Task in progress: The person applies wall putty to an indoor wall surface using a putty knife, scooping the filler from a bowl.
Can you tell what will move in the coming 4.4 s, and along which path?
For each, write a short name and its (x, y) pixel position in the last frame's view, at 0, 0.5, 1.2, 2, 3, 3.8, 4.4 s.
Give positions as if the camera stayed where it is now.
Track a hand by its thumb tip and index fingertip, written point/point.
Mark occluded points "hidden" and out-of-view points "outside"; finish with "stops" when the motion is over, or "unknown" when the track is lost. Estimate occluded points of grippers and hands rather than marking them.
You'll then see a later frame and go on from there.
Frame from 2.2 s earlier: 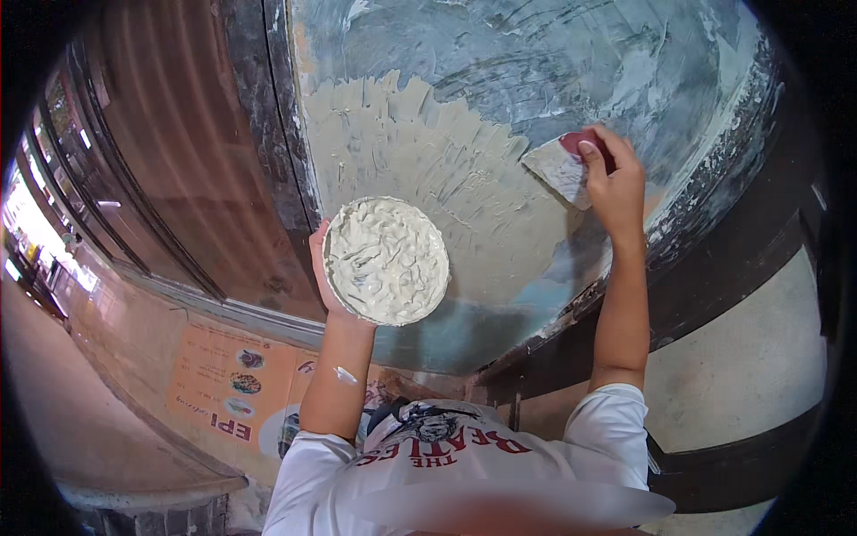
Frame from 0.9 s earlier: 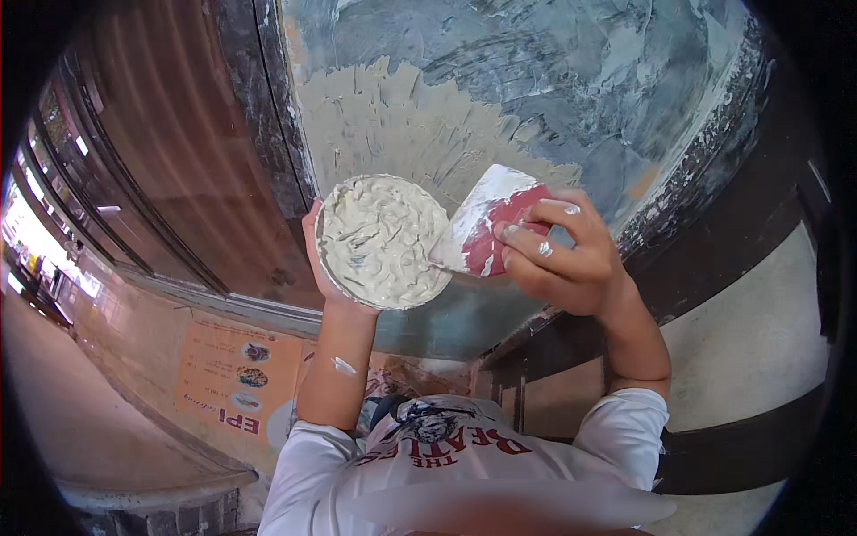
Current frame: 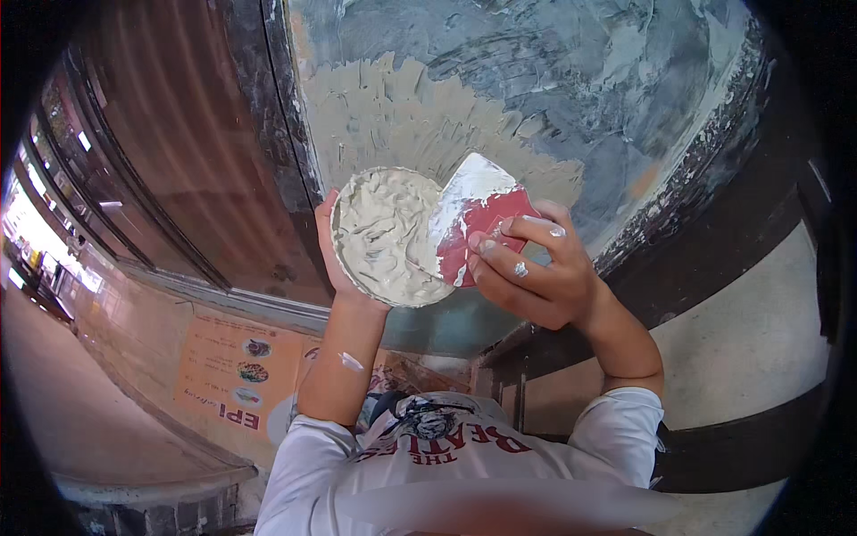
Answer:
round bowl of putty: (394, 237) (396, 232) (388, 235) (379, 232) stops
red putty knife: (482, 221) (477, 217) (560, 160) (574, 144) (556, 161) (552, 161) (568, 147)
left hand: (329, 193)/(380, 173) (331, 191)/(379, 168) (320, 199)/(364, 177) (311, 200)/(357, 176) stops
right hand: (492, 273)/(481, 269) (500, 255)/(490, 249) (584, 150)/(589, 132) (594, 135)/(600, 122) (584, 148)/(591, 136) (578, 149)/(583, 137) (589, 136)/(593, 126)

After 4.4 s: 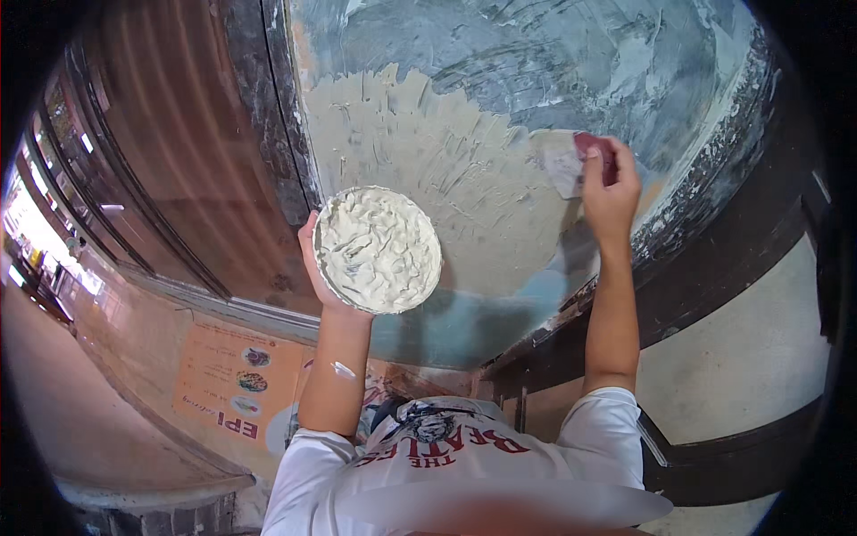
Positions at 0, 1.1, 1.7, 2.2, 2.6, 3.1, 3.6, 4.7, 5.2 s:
round bowl of putty: (378, 249) (380, 254) (383, 274) (341, 271) (356, 289) (401, 287) (424, 270) (396, 263) (430, 283)
red putty knife: (573, 161) (577, 181) (493, 234) (501, 242) (465, 278) (514, 248) (528, 269) (461, 275) (511, 262)
left hand: (309, 216)/(359, 193) (312, 218)/(357, 196) (317, 227)/(368, 207) (279, 231)/(326, 210) (295, 249)/(335, 233) (325, 263)/(370, 233) (349, 242)/(400, 211) (333, 231)/(382, 209) (363, 248)/(414, 226)
right hand: (594, 151)/(599, 140) (606, 178)/(608, 167) (513, 273)/(506, 273) (525, 227)/(524, 216) (473, 242)/(462, 238) (548, 254)/(543, 239) (548, 307)/(539, 295) (488, 314)/(475, 302) (537, 295)/(524, 274)

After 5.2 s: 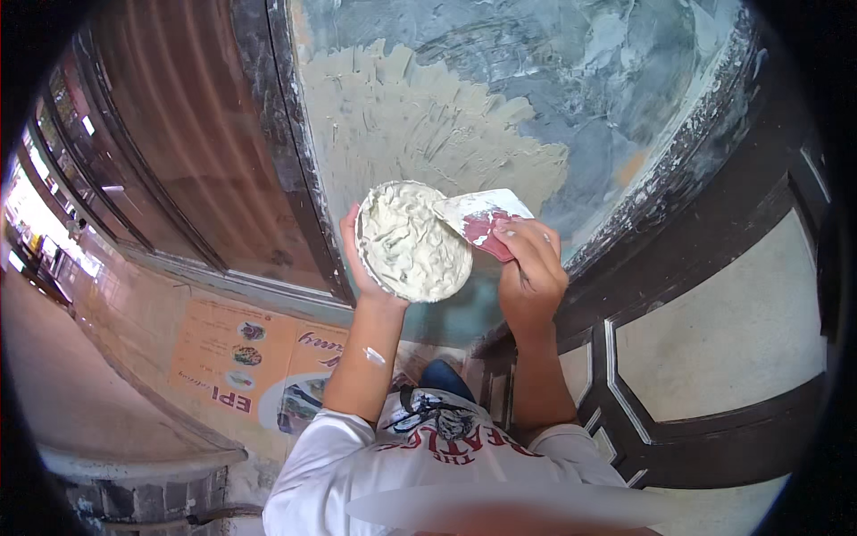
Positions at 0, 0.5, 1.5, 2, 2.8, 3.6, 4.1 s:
round bowl of putty: (412, 241) (426, 259) (420, 255) (411, 256) (401, 257) stops
red putty knife: (489, 221) (498, 211) (479, 212) (570, 161) (561, 139) (569, 134) (573, 135)
left hand: (350, 207)/(398, 186) (358, 217)/(407, 201) (360, 217)/(407, 198) (355, 230)/(395, 208) (343, 234)/(382, 212) stops
right hand: (516, 254)/(501, 231) (525, 245)/(512, 222) (502, 245)/(488, 224) (589, 154)/(593, 141) (578, 130)/(587, 119) (584, 126)/(595, 118) (586, 128)/(595, 121)

